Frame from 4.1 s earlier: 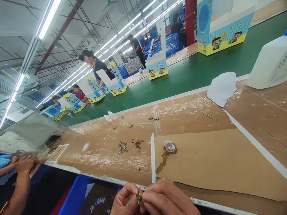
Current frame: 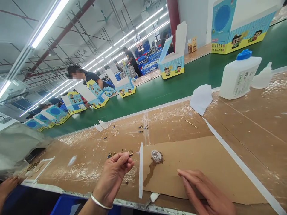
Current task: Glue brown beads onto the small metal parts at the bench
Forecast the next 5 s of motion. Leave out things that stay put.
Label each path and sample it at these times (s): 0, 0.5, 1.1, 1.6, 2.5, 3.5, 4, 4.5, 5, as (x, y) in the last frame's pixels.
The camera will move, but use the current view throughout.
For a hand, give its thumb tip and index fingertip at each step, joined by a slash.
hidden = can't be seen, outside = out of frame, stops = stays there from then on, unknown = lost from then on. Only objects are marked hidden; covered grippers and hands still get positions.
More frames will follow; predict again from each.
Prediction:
small metallic figurine part with thin stem: (130, 155) (130, 161) (132, 164) (131, 187) outside outside outside outside outside
left hand: (129, 154)/(129, 158) (128, 162)/(127, 159) (130, 165)/(129, 161) unknown

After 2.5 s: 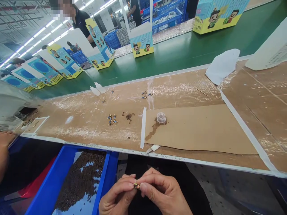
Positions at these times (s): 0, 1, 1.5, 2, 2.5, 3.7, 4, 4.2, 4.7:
left hand: (136, 191)/(130, 189) (137, 188)/(134, 185) (136, 185)/(134, 182) (136, 186)/(133, 182) (132, 190)/(129, 190) (132, 186)/(129, 184) (134, 188)/(131, 186) (134, 189)/(131, 187) (132, 191)/(126, 187)
right hand: (141, 185)/(137, 188) (142, 180)/(142, 188) (139, 180)/(141, 188) (137, 181)/(140, 188) (138, 187)/(140, 194) (136, 180)/(136, 191) (135, 184)/(136, 191) stops

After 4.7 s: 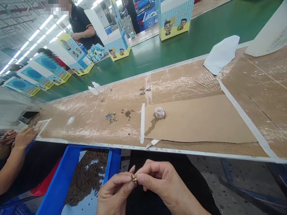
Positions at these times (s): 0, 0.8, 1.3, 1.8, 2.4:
small metallic figurine part with thin stem: (135, 179) (134, 179) (134, 173) (141, 131) (151, 104)
right hand: (136, 178)/(138, 185) (137, 175)/(137, 182) (136, 169)/(140, 181) unknown

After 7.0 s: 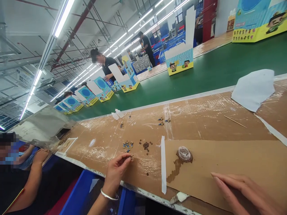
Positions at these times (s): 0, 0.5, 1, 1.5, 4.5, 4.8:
small metallic figurine part with thin stem: (131, 157) (138, 158) (181, 148) (185, 147) (145, 175) (145, 175)
left hand: (130, 158)/(131, 156) (137, 157)/(137, 155) (179, 149)/(181, 150) (184, 147)/(184, 148) (144, 179)/(140, 177) (144, 178)/(141, 178)

